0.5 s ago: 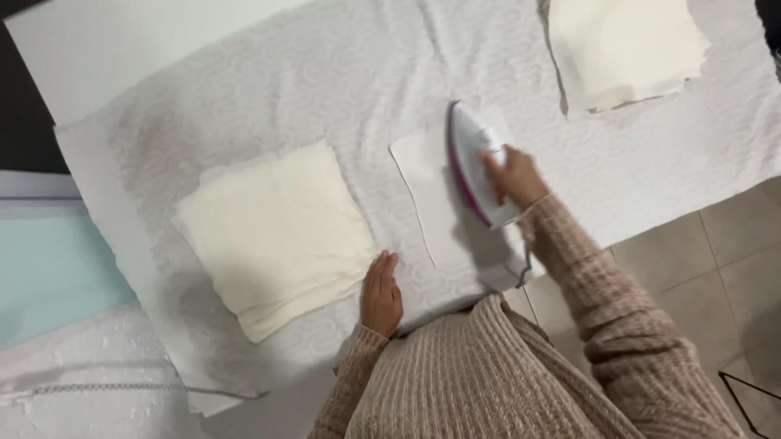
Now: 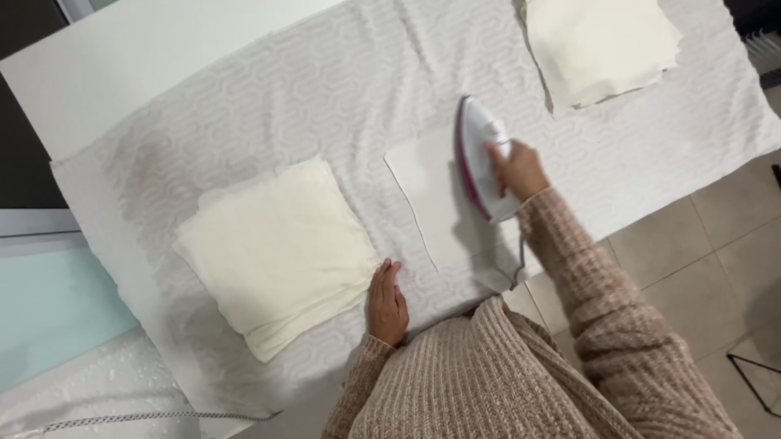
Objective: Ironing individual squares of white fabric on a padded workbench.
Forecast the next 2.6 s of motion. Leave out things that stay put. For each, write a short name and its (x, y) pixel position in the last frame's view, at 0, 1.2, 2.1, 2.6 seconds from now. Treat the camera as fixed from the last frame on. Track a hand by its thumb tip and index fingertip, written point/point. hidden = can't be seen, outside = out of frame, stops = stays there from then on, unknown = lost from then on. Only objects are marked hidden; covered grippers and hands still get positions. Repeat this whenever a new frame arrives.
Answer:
white and magenta clothes iron: (487, 160) (517, 219) (425, 207) (550, 225)
left hand: (396, 285)/(397, 262) (392, 285)/(391, 262) (394, 290)/(393, 268) (446, 261)/(451, 240)
right hand: (481, 146)/(495, 166) (514, 213)/(522, 229) (415, 204)/(433, 211) (547, 220)/(558, 228)

